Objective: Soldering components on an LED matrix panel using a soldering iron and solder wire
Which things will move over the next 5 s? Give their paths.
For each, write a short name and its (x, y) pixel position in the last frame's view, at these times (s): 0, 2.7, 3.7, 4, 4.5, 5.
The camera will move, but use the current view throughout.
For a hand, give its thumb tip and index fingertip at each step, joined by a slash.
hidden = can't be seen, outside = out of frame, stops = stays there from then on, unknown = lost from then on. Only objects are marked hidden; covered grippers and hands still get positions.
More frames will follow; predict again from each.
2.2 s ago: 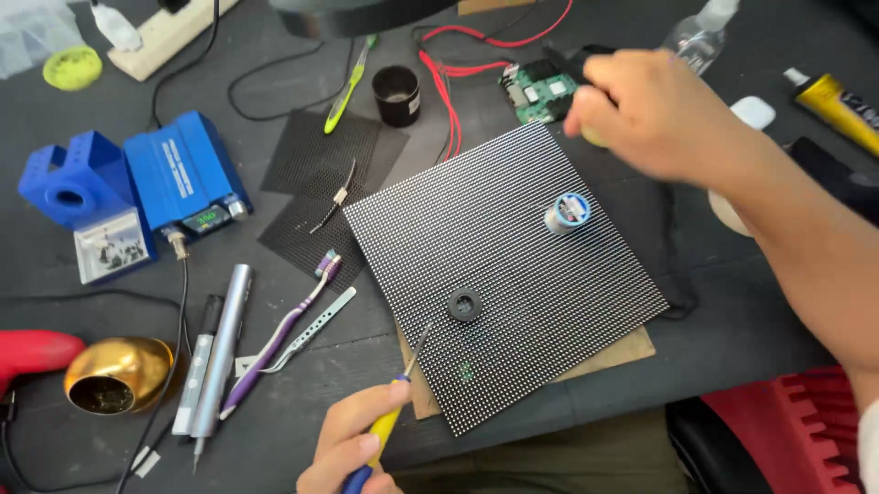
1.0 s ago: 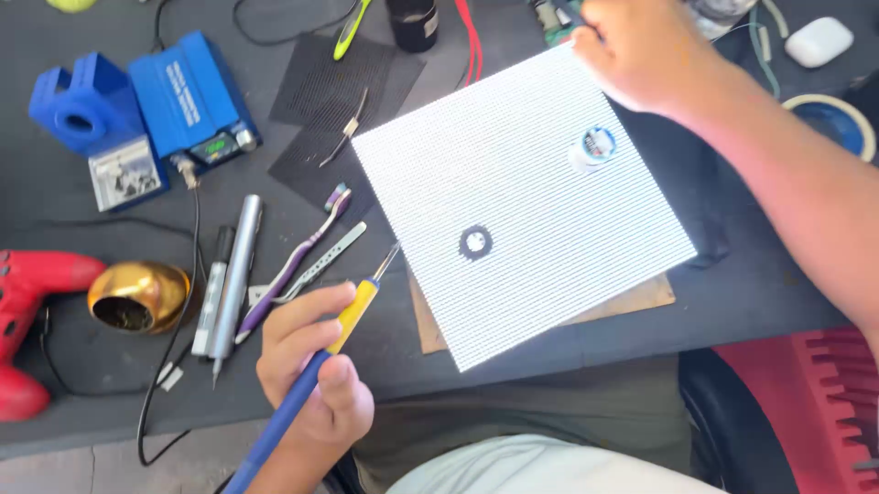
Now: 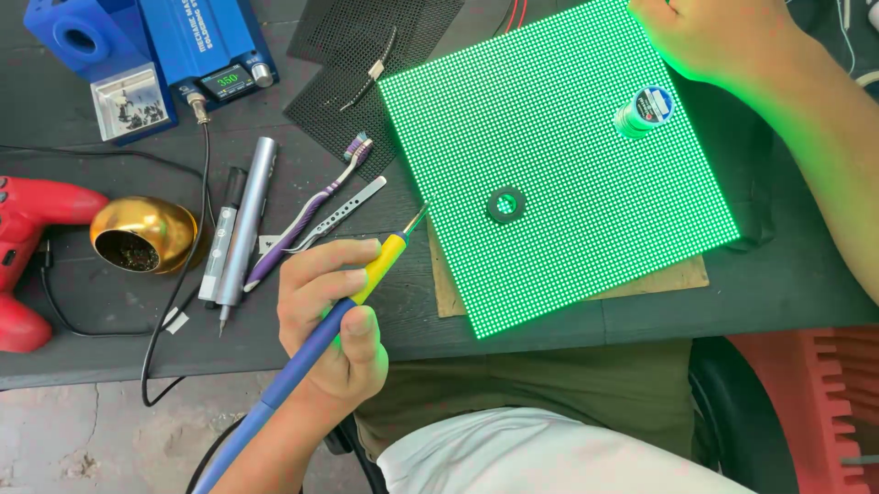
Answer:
blue and yellow soldering iron: (367, 284) (353, 303) (402, 281) stops
black tweezers: hidden (669, 199) (575, 233) stops
left hand: (353, 313)/(359, 283) (347, 339)/(336, 307) (403, 304)/(414, 282) (405, 301)/(415, 284) (402, 303)/(415, 284) (404, 306)/(419, 290)
right hand: outside/(677, 29) (625, 187)/(582, 199) (507, 241)/(499, 218) stops

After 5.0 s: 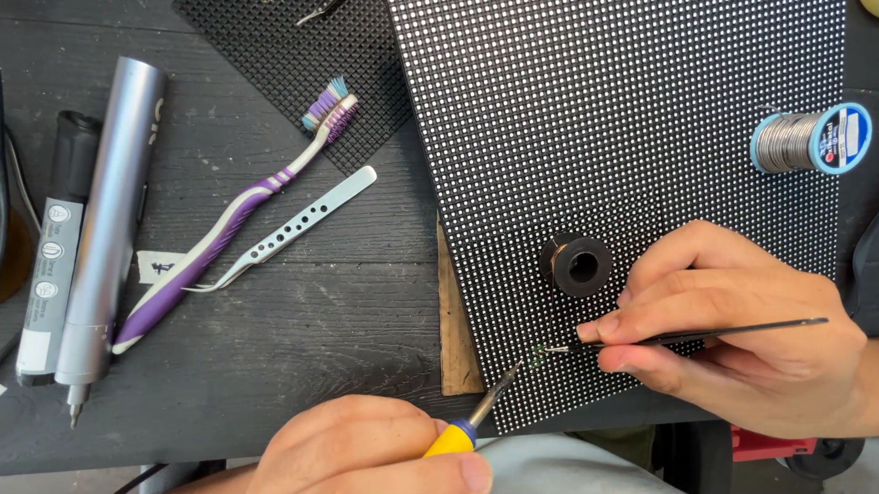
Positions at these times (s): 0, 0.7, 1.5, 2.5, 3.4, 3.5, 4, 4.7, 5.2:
blue and yellow soldering iron: (441, 450) (443, 451) (449, 453) (448, 436) (486, 484) (489, 473) (500, 454) stops
black tweezers: (689, 333) (689, 333) (684, 335) (711, 230) stops
blue spool of solder wire: (810, 140) (810, 140) (810, 140) (830, 125) (655, 400) (636, 400) (616, 397) stops
left hand: outside/(469, 470) outside/(469, 470) outside/(474, 469) (442, 463)/(467, 452) outside/(521, 473) outside/(530, 469) outside/(528, 452) stops
right hand: (609, 359)/(605, 326) (611, 357)/(604, 331) (608, 365)/(604, 332) (767, 277)/outside (645, 434)/(655, 380) (632, 435)/(638, 380) (612, 426)/(619, 375) (609, 428)/(612, 374) (609, 430)/(611, 378)

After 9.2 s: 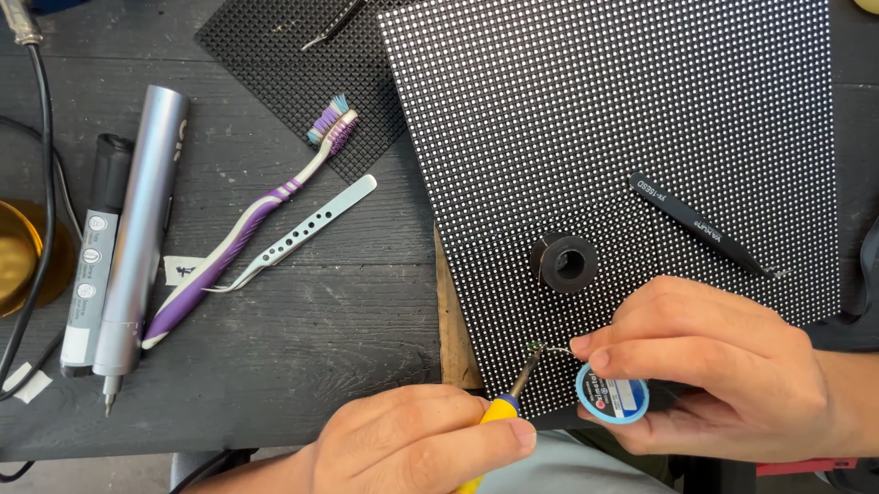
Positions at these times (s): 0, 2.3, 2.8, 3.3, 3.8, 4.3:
blue and yellow soldering iron: (488, 438) hidden hidden outside outside (492, 462)
black tweezers: (702, 225) (702, 225) (727, 317) (876, 356) (740, 350) (661, 320)
blue spool of solder wire: (611, 391) hidden (783, 43) stops

